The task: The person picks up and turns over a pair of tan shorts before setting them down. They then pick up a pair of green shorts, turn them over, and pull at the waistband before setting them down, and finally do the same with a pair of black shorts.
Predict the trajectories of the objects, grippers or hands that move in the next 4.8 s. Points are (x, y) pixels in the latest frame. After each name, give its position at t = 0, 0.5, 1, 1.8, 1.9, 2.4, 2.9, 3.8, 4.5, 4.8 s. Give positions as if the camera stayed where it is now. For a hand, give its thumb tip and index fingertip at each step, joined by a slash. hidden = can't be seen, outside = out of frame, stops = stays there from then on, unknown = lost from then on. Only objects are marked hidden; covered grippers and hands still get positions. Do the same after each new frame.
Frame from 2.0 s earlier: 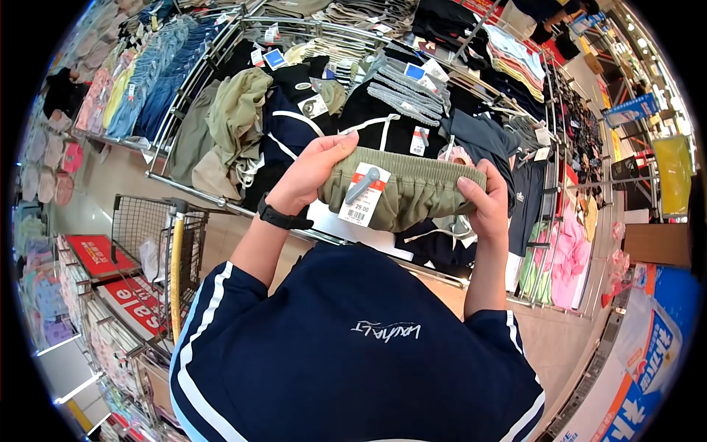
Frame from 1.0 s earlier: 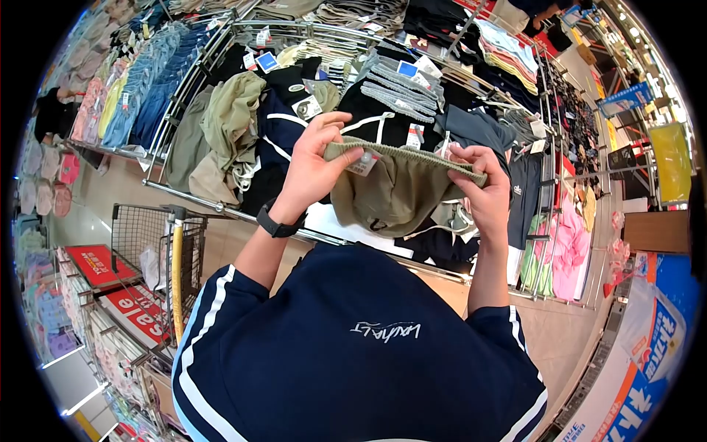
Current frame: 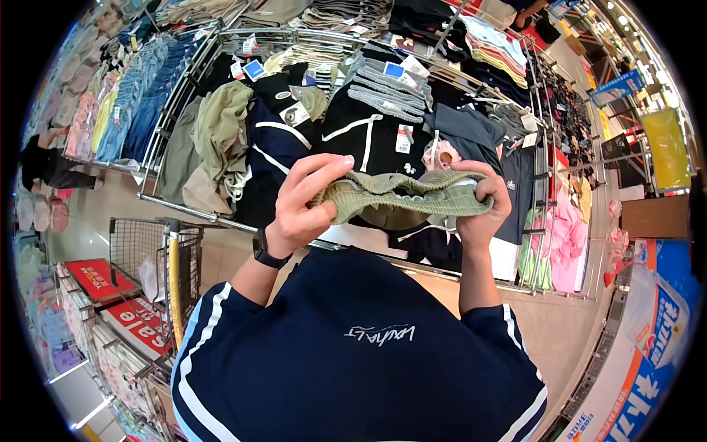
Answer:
olive green shorts: (402, 197) (437, 190) (391, 193) (235, 137) (228, 141) stops
black shorts with gray waistband: (367, 139) (367, 139) (367, 139) (367, 139) (367, 139) (367, 139) (406, 162) (430, 171) (370, 167) (369, 195)
left hand: (344, 198)/(322, 205) (402, 225)/(400, 186) (338, 164)/(372, 155) (251, 164)/(237, 137) (265, 178)/(251, 150) (314, 203)/(311, 186) (348, 237)/(349, 225) (334, 193)/(339, 182) (300, 161)/(323, 144) (316, 183)/(324, 165)
right hand: (452, 183)/(477, 197) (506, 161)/(487, 156) (434, 194)/(444, 179) (383, 215)/(386, 201) (387, 218)/(399, 200) (377, 216)/(384, 207) (362, 210)/(375, 212) (431, 190)/(435, 192) (386, 231)/(390, 211) (418, 202)/(415, 191)

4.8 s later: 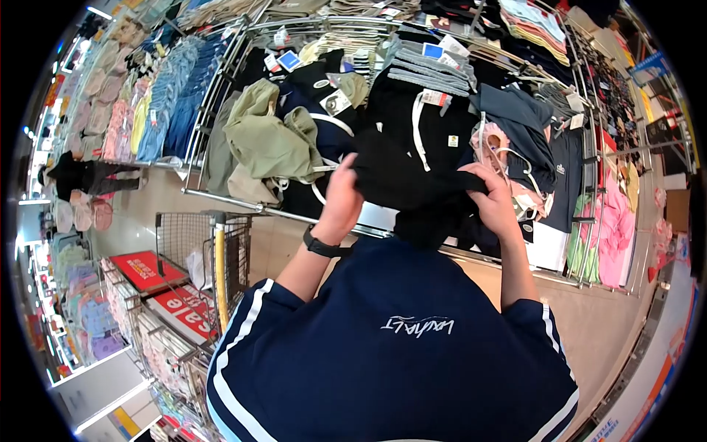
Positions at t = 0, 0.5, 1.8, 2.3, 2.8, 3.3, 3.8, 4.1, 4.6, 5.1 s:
black shorts with gray waistband: (411, 188) (447, 199) (457, 175) (413, 181) (414, 181) (398, 177) (425, 202) (435, 182) (423, 166) (397, 165)
left hand: (360, 171)/(367, 152) (411, 197)/(406, 195) (396, 229)/(408, 229) (396, 180)/(398, 172) (361, 128)/(394, 129) (351, 174)/(387, 152) (407, 191)/(408, 182) (387, 164)/(402, 163) (372, 183)/(385, 161) (340, 205)/(364, 164)
right hand: (466, 189)/(463, 178) (486, 171)/(481, 159) (466, 173)/(450, 166) (443, 188)/(443, 176) (490, 164)/(487, 168) (406, 242)/(409, 202) (477, 167)/(461, 170) (492, 176)/(483, 167) (503, 177)/(483, 154) (468, 169)/(433, 164)

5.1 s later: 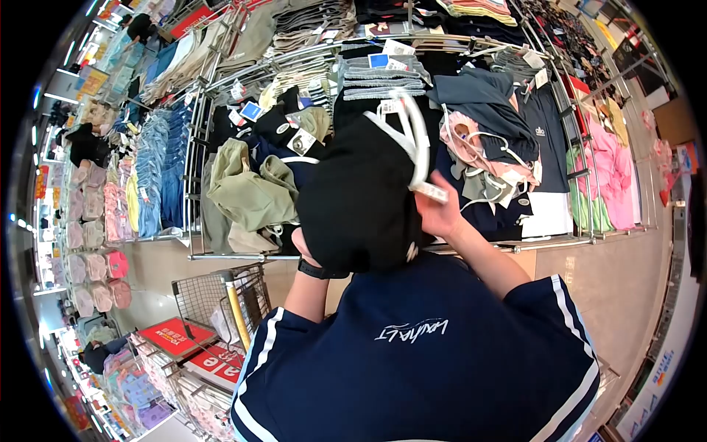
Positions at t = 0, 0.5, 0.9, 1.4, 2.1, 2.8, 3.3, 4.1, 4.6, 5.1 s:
black shorts with gray waistband: (362, 190) (386, 223) (427, 217) (431, 217) (405, 217) (406, 210) (406, 209) (401, 203) (406, 215) (387, 213)
left hand: (319, 244)/(329, 200) (376, 220)/(382, 190) (397, 240)/(404, 213) (429, 244)/(422, 214) (365, 207)/(376, 189) (355, 196)/(355, 205) (358, 199)/(360, 206) (342, 180)/(333, 171) (393, 227)/(402, 212) (341, 215)/(348, 204)
right hand: (435, 170)/(399, 177) (415, 190)/(411, 172) (448, 181)/(452, 160) (442, 195)/(453, 174) (441, 197)/(446, 188) (459, 188)/(463, 193) (456, 186)/(459, 189) (455, 169)/(450, 174) (424, 225)/(415, 210) (428, 208)/(435, 197)

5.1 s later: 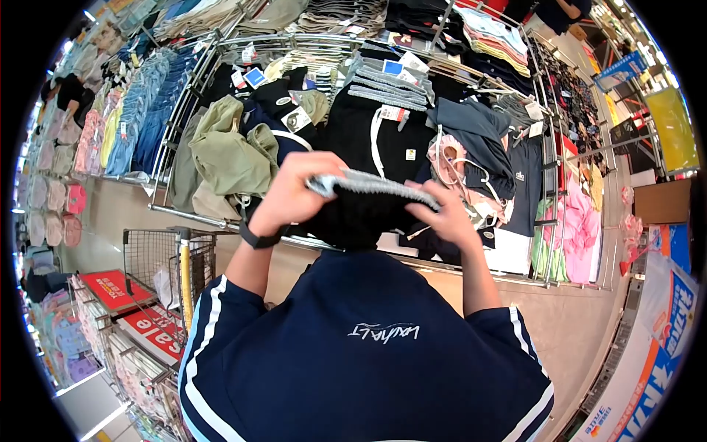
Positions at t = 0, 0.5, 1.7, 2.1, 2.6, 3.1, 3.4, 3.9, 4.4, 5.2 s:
black shorts with gray waistband: (365, 208) (390, 177) (235, 121) (241, 133) stops
black shorts with gray waistband: (373, 141) (373, 141) (373, 141) (373, 141) (380, 155) (424, 169) (426, 197) (342, 213) (374, 202) (382, 192)
left hand: (330, 192)/(342, 182) (354, 168)/(355, 151) (237, 139)/(189, 141) (366, 244)/(363, 228) (360, 222)/(358, 224) (367, 181)/(381, 185) (380, 191)/(390, 194) (372, 208)/(380, 204) (335, 180)/(355, 171) (332, 173)/(338, 176)
right hand: (410, 210)/(419, 202) (413, 191)/(434, 154) (375, 226)/(382, 205) (384, 221)/(383, 214) (382, 223)/(382, 220) (380, 252)/(379, 247) (385, 229)/(376, 220) (393, 213)/(381, 201) (423, 193)/(399, 187) (445, 195)/(443, 203)

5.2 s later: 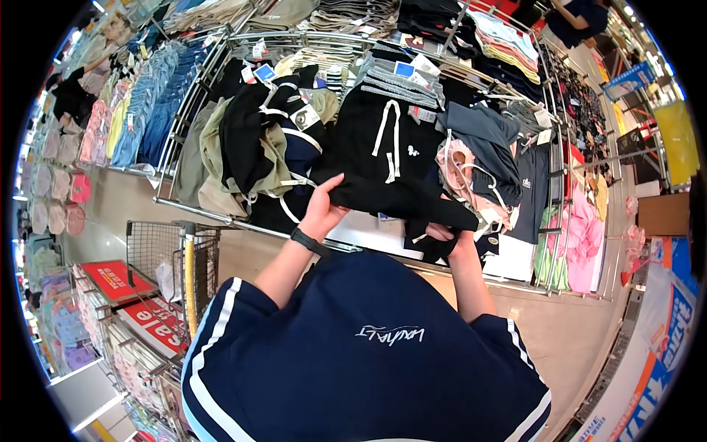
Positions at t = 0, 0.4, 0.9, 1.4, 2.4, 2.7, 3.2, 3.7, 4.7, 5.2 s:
black shorts with gray waistband: (398, 201) (410, 212) (422, 219) (388, 196) (376, 192) (363, 206) (344, 203) (362, 209) (386, 207) (387, 204)
left hand: (341, 174)/(347, 177) (343, 191)/(350, 189) (383, 187)/(395, 195) (346, 183)/(347, 177) (337, 193)/(361, 178) (318, 193)/(349, 179) (358, 210)/(364, 183) (337, 183)/(335, 161) (348, 176)/(351, 165) (345, 163)/(329, 140)
right hand: (454, 201)/(452, 209) (435, 213)/(422, 204) (432, 227)/(420, 212) (448, 193)/(440, 181) (449, 203)/(402, 191) (391, 187)/(373, 193) (390, 236)/(392, 204) (416, 217)/(420, 208) (444, 209)/(439, 196) (431, 205)/(427, 198)

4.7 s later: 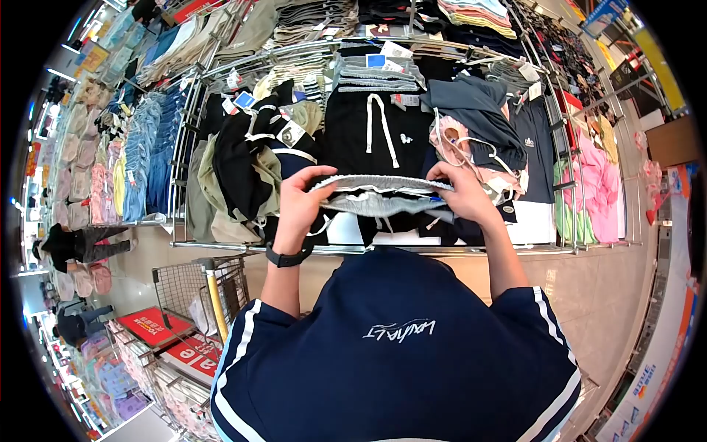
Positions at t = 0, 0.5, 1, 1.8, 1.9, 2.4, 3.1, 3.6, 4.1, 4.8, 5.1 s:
black shorts with gray waistband: (382, 203) (383, 200) (374, 209) (374, 210) (374, 209) (368, 212) (369, 210) (374, 208) (349, 158) (397, 155) (398, 163)
left hand: (335, 183)/(336, 171) (330, 171)/(311, 152) (394, 208)/(387, 193) (388, 217)/(387, 206) (388, 218)/(390, 206) (376, 213)/(382, 202) (367, 214)/(372, 204) (383, 225)/(375, 208) (299, 103)/(283, 93) (388, 133)/(385, 116) (399, 152)/(379, 126)
right hand: (441, 192)/(432, 180) (425, 191)/(420, 185) (381, 226)/(384, 208) (409, 212)/(404, 196) (411, 202)/(405, 191) (409, 211)/(413, 208) (429, 176)/(422, 172) (398, 216)/(366, 168) (417, 165)/(427, 158) (398, 149)/(417, 124) (408, 193)/(411, 140)

